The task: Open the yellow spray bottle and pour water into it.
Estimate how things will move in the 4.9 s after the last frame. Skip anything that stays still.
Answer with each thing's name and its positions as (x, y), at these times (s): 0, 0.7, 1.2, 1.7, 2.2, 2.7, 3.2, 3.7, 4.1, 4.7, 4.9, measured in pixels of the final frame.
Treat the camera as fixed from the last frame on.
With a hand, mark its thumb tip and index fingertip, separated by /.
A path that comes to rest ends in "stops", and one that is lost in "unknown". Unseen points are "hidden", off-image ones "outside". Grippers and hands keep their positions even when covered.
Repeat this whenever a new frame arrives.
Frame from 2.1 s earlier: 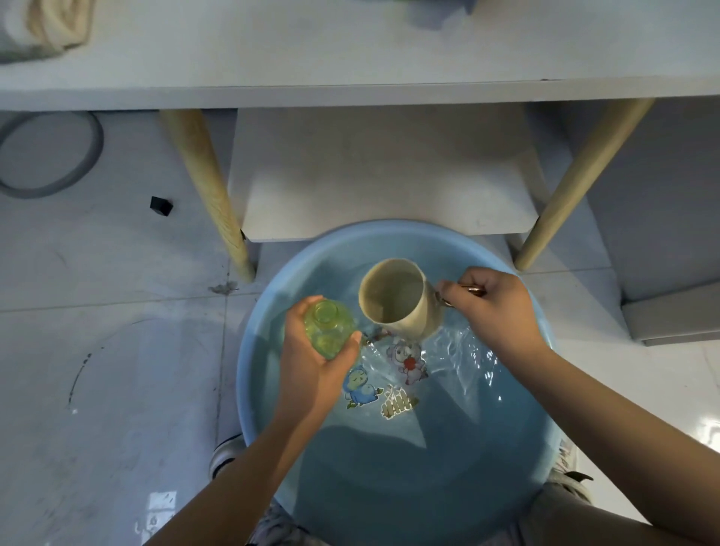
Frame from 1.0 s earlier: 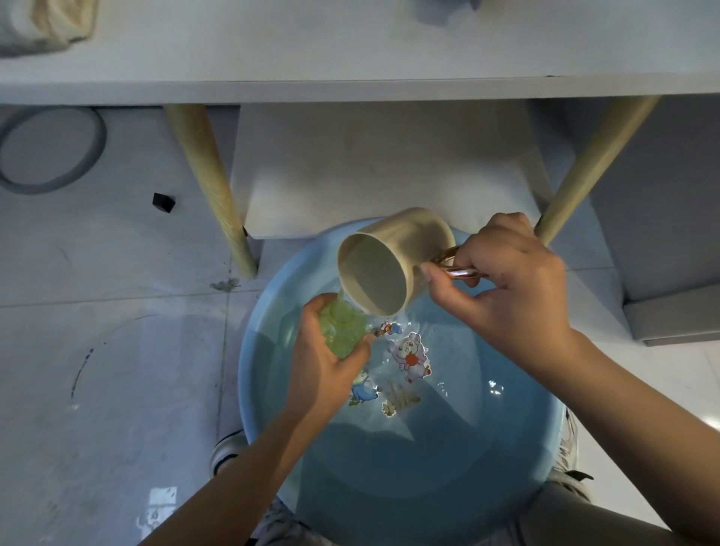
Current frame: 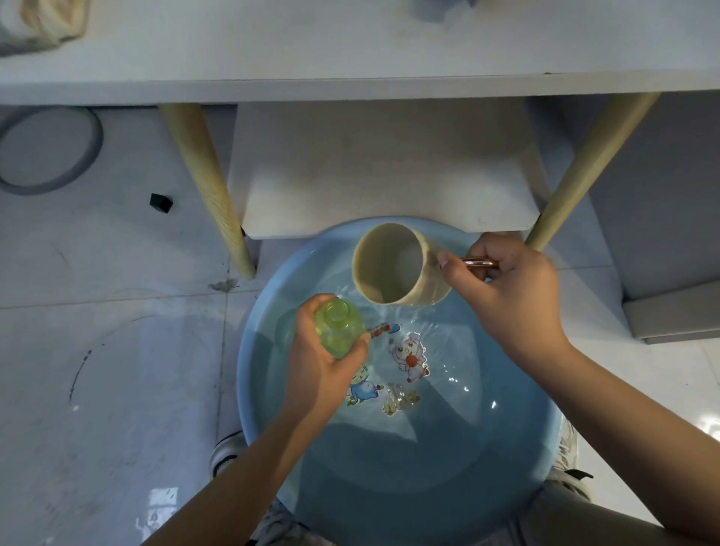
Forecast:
translucent yellow-green bottle: (339, 326) (343, 327) (342, 328) (341, 329) (337, 327) (328, 325) (199, 357) hidden hidden hidden hidden
beige mug with copper ring handle: (401, 265) (387, 260) (388, 255) (399, 256) (411, 281) (405, 319) (467, 328) hidden hidden hidden hidden
left hand: (367, 335)/(336, 297) (371, 338)/(338, 298) (368, 339)/(337, 301) (369, 339)/(339, 299) (364, 336)/(333, 298) (355, 330)/(329, 286) (290, 326)/(242, 132) unknown
right hand: (442, 253)/(472, 282) (414, 257)/(449, 281) (414, 254)/(447, 277) (417, 255)/(447, 278) (435, 301)/(428, 315) (412, 285)/(443, 302) (498, 207)/(543, 251) unknown

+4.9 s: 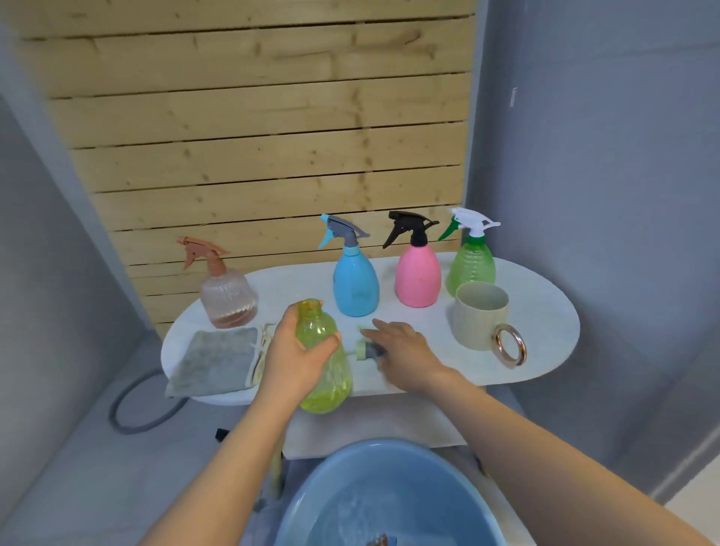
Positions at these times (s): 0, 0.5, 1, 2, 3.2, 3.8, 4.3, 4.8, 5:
translucent yellow-green bottle: (322, 359) (323, 346) (332, 333) (324, 333) (328, 335) (330, 338) stops
gray spray head with light green trigger: (370, 349) (379, 325) (400, 229) (391, 151) (328, 265) (328, 271) (323, 274) (323, 274) (328, 270)
left hand: (338, 334)/(325, 302) (334, 323)/(320, 296) (345, 308)/(317, 289) (319, 255)/(325, 249) (322, 282)/(316, 270) (325, 308)/(319, 285) (328, 300)/(319, 277) (323, 293)/(314, 279) (320, 293)/(316, 282)
right hand: (385, 354)/(367, 325) (373, 320)/(372, 311) (385, 222)/(400, 247) (373, 132)/(379, 147) (337, 263)/(321, 265) (312, 289)/(319, 282) (295, 290)/(330, 281) (312, 290)/(321, 276) (300, 287)/(328, 279)

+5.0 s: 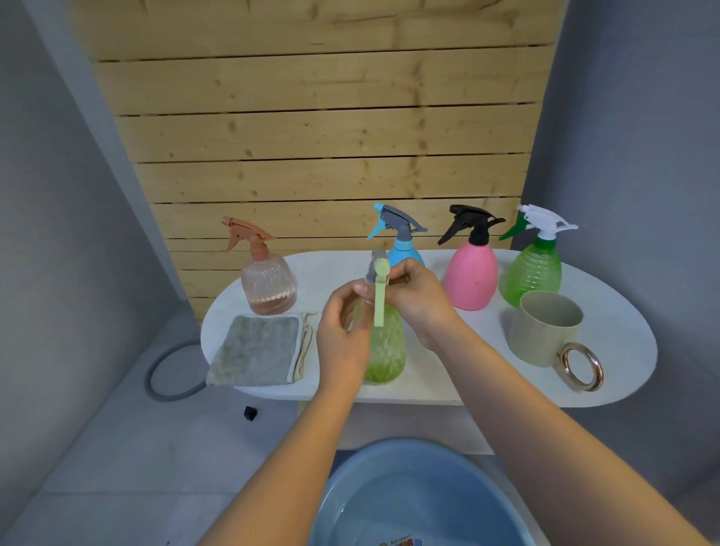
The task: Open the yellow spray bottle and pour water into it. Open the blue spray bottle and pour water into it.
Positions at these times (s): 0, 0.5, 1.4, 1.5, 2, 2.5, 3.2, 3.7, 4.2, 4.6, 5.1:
translucent yellow-green bottle: (384, 343) (385, 341) (382, 341) (382, 342) (380, 341) (379, 341) (369, 331) (335, 280) stops
gray spray head with light green trigger: (379, 268) (373, 266) (371, 267) (369, 267) (366, 265) (366, 265) (357, 255) (321, 215) stops
blue plastic bottle: (404, 256) (404, 256) (404, 256) (404, 256) (404, 256) (404, 256) (404, 256) (404, 256) (404, 256) (407, 265) (423, 299)
left hand: (371, 294)/(367, 281) (380, 299)/(372, 282) (384, 311)/(371, 293) (384, 312)/(368, 292) (385, 315)/(366, 292) (382, 318)/(366, 293) (371, 333)/(354, 306) (331, 278)/(332, 252) (338, 282)/(319, 265) (398, 272)/(385, 249) (437, 314)/(386, 266)
right hand: (351, 287)/(381, 279) (373, 295)/(375, 278) (366, 292)/(365, 281) (363, 290)/(375, 282) (365, 287)/(375, 281) (363, 292)/(369, 296) (384, 304)/(376, 297) (341, 262)/(344, 255) (370, 281)/(370, 270) (424, 279)/(425, 255) (431, 286)/(424, 283)

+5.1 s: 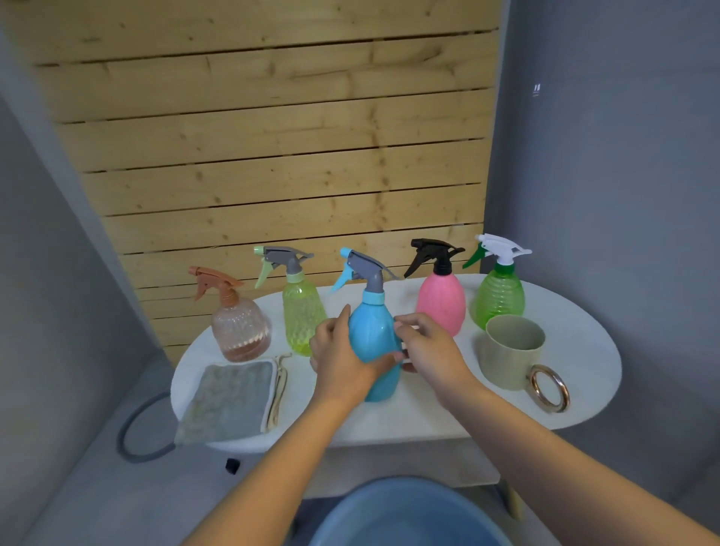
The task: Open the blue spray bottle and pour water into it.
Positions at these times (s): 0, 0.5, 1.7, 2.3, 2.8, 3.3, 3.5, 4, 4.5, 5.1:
blue plastic bottle: (374, 347) (383, 490) (351, 475) (353, 479) (336, 476) (325, 489) (297, 485) (311, 486) (339, 478) (451, 473)
gray spray head with blue trigger: (364, 269) (412, 370) (412, 411) (405, 394) (394, 407) (414, 388) (450, 357) (416, 381) (415, 392) (415, 392)
left hand: (404, 350)/(353, 304) (402, 477)/(371, 385) (364, 479)/(356, 391) (369, 481)/(355, 391) (354, 479)/(342, 392) (351, 488)/(336, 397) (326, 482)/(307, 394) (345, 485)/(317, 398) (367, 466)/(339, 392) (448, 458)/(411, 383)
right hand: (397, 322)/(390, 319) (395, 401)/(399, 388) (430, 392)/(395, 376) (405, 368)/(412, 361) (414, 382)/(398, 388) (422, 397)/(412, 384) (453, 351)/(443, 358) (411, 390)/(420, 367) (424, 373)/(428, 353) (541, 370)/(551, 401)

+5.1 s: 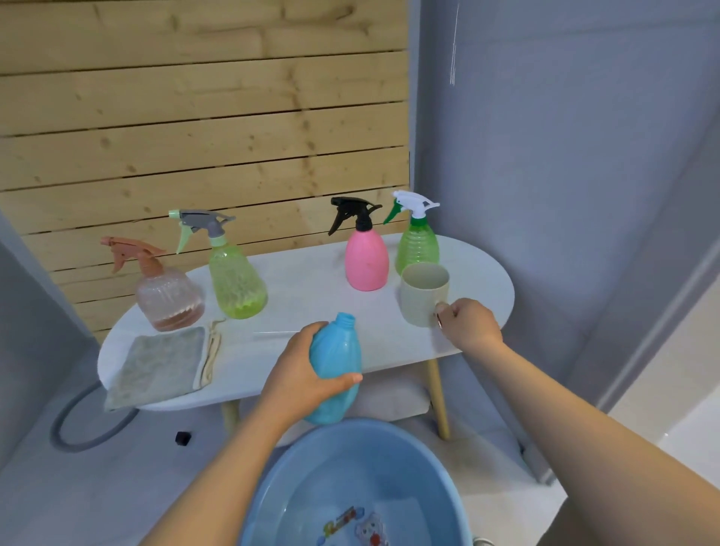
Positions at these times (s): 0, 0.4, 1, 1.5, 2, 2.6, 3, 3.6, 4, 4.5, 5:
beige mug with copper ring handle: (424, 294) (390, 303) (336, 467) (347, 479) (340, 496) (329, 465) (328, 458) (326, 453) (325, 449) (323, 446) (322, 444)
blue plastic bottle: (334, 368) (321, 376) (272, 480) (296, 488) (298, 494) (293, 502) (303, 501) (309, 499) stops
left hand: (360, 379)/(331, 324) (344, 387)/(319, 331) (288, 501)/(289, 433) (313, 509)/(295, 458) (316, 513)/(292, 468) (313, 521)/(287, 477) (321, 518)/(295, 473) (328, 519)/(304, 472) stops
right hand: (442, 303)/(450, 327) (429, 295)/(428, 313) (351, 425)/(366, 438) (377, 492)/(370, 490) (348, 475)/(361, 484) (360, 455)/(376, 470) (359, 443)/(376, 456) (353, 440)/(374, 449) (352, 440)/(371, 445) (349, 434)/(369, 442) (347, 433)/(368, 440)

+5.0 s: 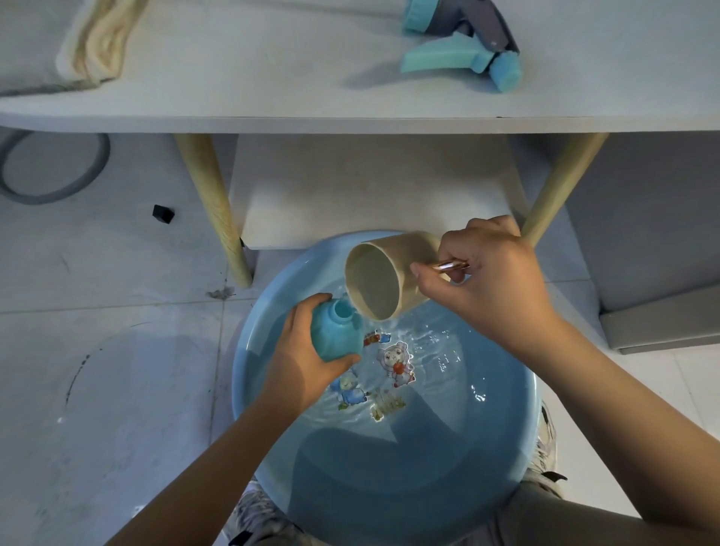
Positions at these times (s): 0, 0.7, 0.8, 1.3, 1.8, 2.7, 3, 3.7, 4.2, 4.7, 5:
beige mug with copper ring handle: (390, 275) (388, 270) (388, 269) (383, 267) (378, 266) (404, 272) (414, 308) (390, 326) (387, 286) (381, 289) (384, 281)
blue plastic bottle: (338, 330) (340, 332) (340, 332) (341, 333) (343, 334) (337, 334) (333, 337) (324, 337) (329, 336) stops
left hand: (360, 357)/(332, 297) (362, 358)/(335, 300) (363, 359)/(334, 299) (364, 360)/(335, 300) (367, 362)/(340, 305) (362, 362)/(331, 304) (358, 362)/(324, 305) (352, 358)/(312, 305) (355, 358)/(319, 305) (360, 358)/(324, 301) (360, 358)/(327, 302)
right hand: (419, 257)/(450, 276) (410, 258)/(446, 279) (407, 260)/(442, 281) (400, 261)/(432, 281) (394, 263)/(422, 282) (419, 266)/(444, 287) (431, 320)/(435, 324) (419, 310)/(435, 326) (424, 273)/(448, 297) (414, 274)/(442, 293) (416, 268)/(447, 286)

